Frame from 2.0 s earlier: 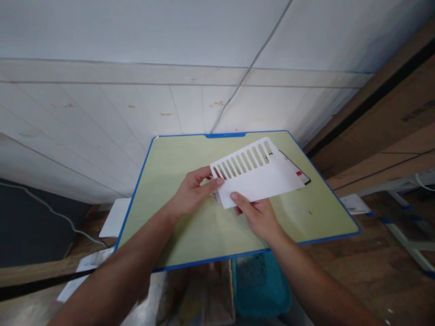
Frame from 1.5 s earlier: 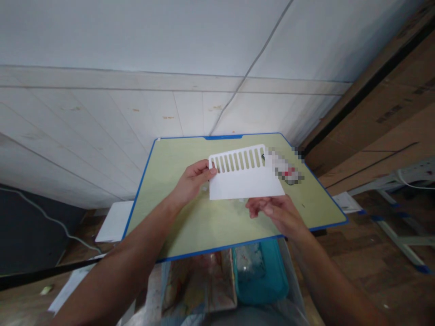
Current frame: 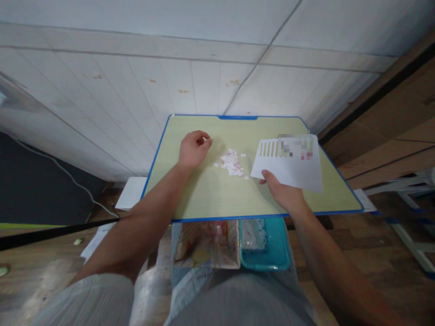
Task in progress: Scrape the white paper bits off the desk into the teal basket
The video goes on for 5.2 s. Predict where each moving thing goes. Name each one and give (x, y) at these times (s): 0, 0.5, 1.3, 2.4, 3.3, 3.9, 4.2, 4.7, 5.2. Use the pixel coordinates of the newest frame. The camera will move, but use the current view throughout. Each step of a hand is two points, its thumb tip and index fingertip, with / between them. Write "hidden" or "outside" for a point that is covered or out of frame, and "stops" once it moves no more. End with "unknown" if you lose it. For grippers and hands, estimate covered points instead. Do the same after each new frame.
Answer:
white slotted plastic scraper: (287, 163) (291, 166) (297, 183) hidden (261, 186) (273, 164) (288, 172) (264, 167) (269, 187)
left hand: (210, 141)/(210, 141) (231, 163)/(234, 159) (226, 152)/(228, 143) (204, 138)/(204, 131) (211, 144)/(211, 144) (249, 157)/(235, 152) (258, 162)/(248, 155) (199, 137)/(198, 133) (203, 138)/(202, 133)
right hand: (262, 170)/(263, 186) (264, 168)/(263, 185) (266, 192)/(273, 209) unknown

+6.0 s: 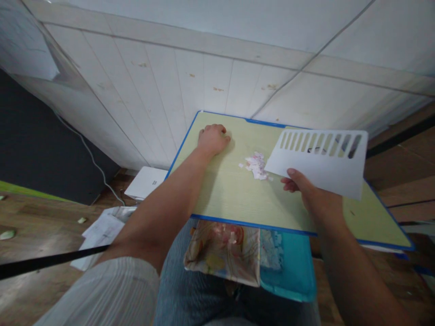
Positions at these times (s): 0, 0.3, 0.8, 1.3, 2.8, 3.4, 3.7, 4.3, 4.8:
white slotted plastic scraper: (319, 162) (309, 166) (313, 180) (333, 193) (333, 196) (312, 166) (302, 165) (301, 177) (334, 195)
right hand: (287, 171)/(288, 183) (285, 178)/(288, 193) (287, 191)/(293, 210) (308, 206)/(320, 223) (308, 207)/(322, 223) (287, 177)/(288, 191) (276, 178)/(283, 194) (278, 187)/(285, 208) (308, 209)/(318, 224)

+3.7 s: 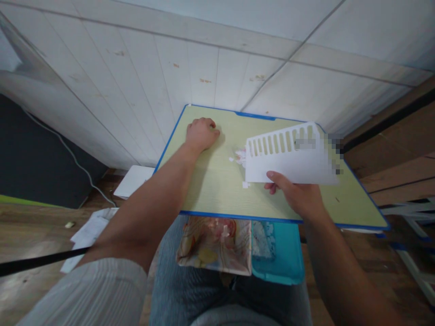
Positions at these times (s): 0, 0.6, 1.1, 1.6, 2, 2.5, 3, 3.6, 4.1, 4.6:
white slotted plastic scraper: (289, 157) (288, 168) (319, 184) (301, 166) (316, 185) (311, 187) (303, 162) (237, 133) (289, 140) (297, 163)
pile of white paper bits: (241, 158) (241, 158) (241, 158) (241, 158) (241, 158) (241, 158) (241, 158) (242, 165) (248, 159) (251, 158)
left hand: (215, 131)/(216, 128) (215, 131)/(215, 128) (215, 131)/(215, 127) (215, 131)/(215, 127) (215, 131)/(215, 128) (215, 131)/(214, 128) (210, 148)/(209, 140) (203, 129)/(208, 124) (206, 130)/(210, 126) (206, 130)/(212, 126)
right hand: (264, 170)/(272, 186) (267, 179)/(274, 199) (295, 198)/(304, 212) (275, 177)/(280, 193) (293, 197)/(305, 210) (294, 197)/(305, 209) (287, 169)/(290, 171) (235, 147)/(235, 148) (266, 149)/(269, 160) (272, 174)/(278, 192)

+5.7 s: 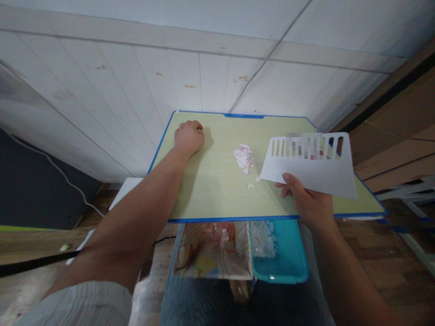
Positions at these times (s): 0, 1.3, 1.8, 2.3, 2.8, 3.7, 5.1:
white slotted plastic scraper: (309, 164) (326, 179) (316, 168) (322, 165) (323, 166) (317, 167) (321, 163)
right hand: (283, 174)/(286, 192) (301, 192)/(308, 200) (285, 181)/(292, 197) (289, 176)/(290, 191) (290, 177)/(291, 195) (288, 178)/(287, 194) (288, 171)/(287, 185)

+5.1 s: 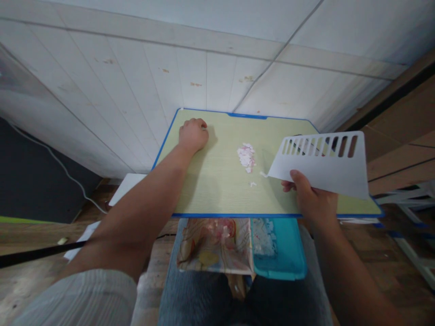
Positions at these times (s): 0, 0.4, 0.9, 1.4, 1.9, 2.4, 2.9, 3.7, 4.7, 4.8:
white slotted plastic scraper: (322, 164) (309, 160) (302, 158) (305, 163) (305, 162) (301, 160) (294, 162) (280, 165) (265, 159) (269, 162)
right hand: (290, 171)/(288, 185) (283, 171)/(284, 189) (276, 172)/(280, 190) (284, 171)/(284, 188) (282, 171)/(283, 186) (279, 168)/(281, 181) unknown

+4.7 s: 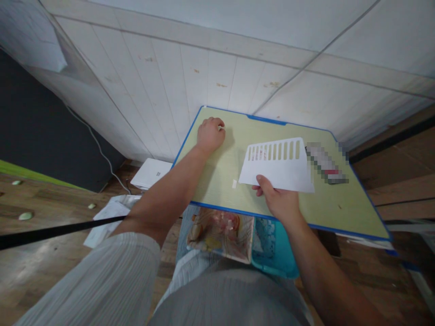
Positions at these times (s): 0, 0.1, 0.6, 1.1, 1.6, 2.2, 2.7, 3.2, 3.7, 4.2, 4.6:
white slotted plastic scraper: (277, 165) (280, 168) (285, 192) (278, 184) (277, 168) (291, 172) (283, 175) (324, 185) (270, 170) (274, 174) (269, 180)
right hand: (256, 174)/(259, 189) (258, 177)/(262, 194) (262, 202)/(268, 224) (257, 195)/(263, 215) (258, 180)/(261, 194) (266, 182)/(269, 194) (261, 184)/(265, 200) (301, 195)/(309, 207) (249, 184)/(257, 203) (255, 185)/(262, 204) (249, 190)/(258, 208)

